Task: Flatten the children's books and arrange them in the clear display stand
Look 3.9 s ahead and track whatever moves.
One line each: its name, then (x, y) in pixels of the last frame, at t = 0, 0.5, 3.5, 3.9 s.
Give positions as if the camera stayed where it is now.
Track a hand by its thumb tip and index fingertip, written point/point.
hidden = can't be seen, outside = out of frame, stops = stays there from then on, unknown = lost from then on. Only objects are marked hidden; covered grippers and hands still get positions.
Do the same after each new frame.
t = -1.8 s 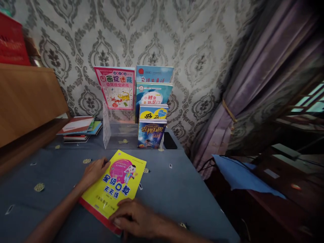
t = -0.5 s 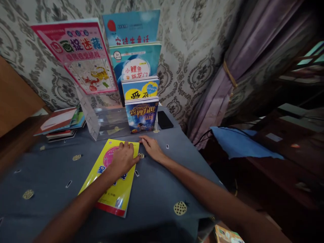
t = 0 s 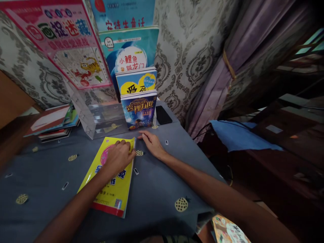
left hand: (132, 149)/(129, 152) (134, 149)/(133, 147) unknown

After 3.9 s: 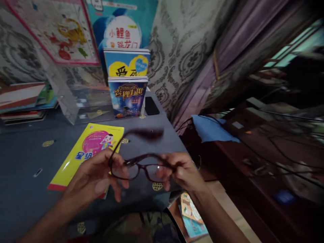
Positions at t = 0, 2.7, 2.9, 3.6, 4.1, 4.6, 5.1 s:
yellow math workbook: (90, 154) (90, 154) (90, 154) (99, 157) (97, 156) (98, 154) (94, 155)
right hand: (177, 174)/(166, 177) (124, 136)/(121, 133) (124, 136)/(122, 135) (125, 137)/(121, 134) (123, 134)/(118, 130) (123, 134)/(117, 129) (116, 139)/(118, 128)

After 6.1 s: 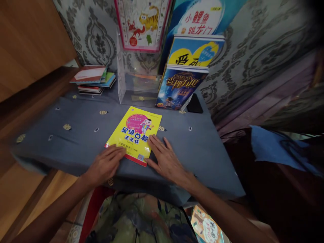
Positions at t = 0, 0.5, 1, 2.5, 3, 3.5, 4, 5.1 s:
yellow math workbook: (135, 133) (137, 135) (138, 135) (134, 135) (137, 121) (139, 108) (143, 102) (142, 94)
left hand: (117, 158)/(129, 152) (115, 155)/(122, 151) (125, 133)/(128, 127) (130, 115)/(128, 119) (122, 89)/(127, 101) unknown
right hand: (146, 157)/(145, 141) (151, 161)/(149, 139) (137, 155)/(136, 135) (141, 160)/(143, 133) (156, 108)/(144, 116) (159, 100)/(146, 111) (162, 93)/(152, 98) (158, 95)/(156, 93)

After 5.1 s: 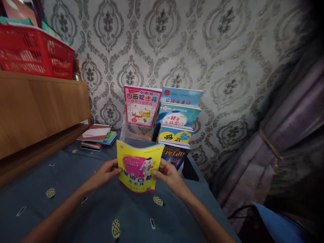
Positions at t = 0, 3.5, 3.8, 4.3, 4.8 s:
yellow math workbook: (139, 167) (144, 97) (143, 102) stops
left hand: (123, 170)/(127, 165) (129, 98)/(126, 98) (131, 99)/(129, 99) (131, 99)/(131, 103) (131, 99)/(131, 103)

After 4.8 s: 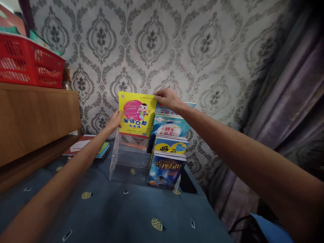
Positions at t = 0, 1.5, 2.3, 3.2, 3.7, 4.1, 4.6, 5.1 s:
reddish-brown and white book: (78, 145) hidden (79, 157) (73, 208) (94, 233) (125, 241) outside (122, 242)
right hand: (156, 98)/(151, 99) (129, 207)/(119, 212) (128, 235)/(119, 237) (129, 233)/(120, 233) (136, 219)/(131, 208) (138, 217)/(132, 209) (136, 221)/(129, 211) (125, 215)/(122, 198)

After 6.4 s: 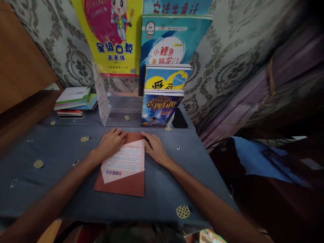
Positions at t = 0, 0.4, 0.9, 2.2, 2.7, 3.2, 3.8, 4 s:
left hand: (124, 138)/(126, 134) (129, 139)/(139, 134) (132, 138)/(142, 136) (104, 144)/(115, 139) (119, 145)/(124, 142) (136, 150)/(144, 146) (132, 171)/(145, 170) (132, 181)/(145, 179)
right hand: (145, 141)/(139, 133) (148, 137)/(147, 124) (149, 136)/(148, 124) (144, 143)/(138, 137) stops

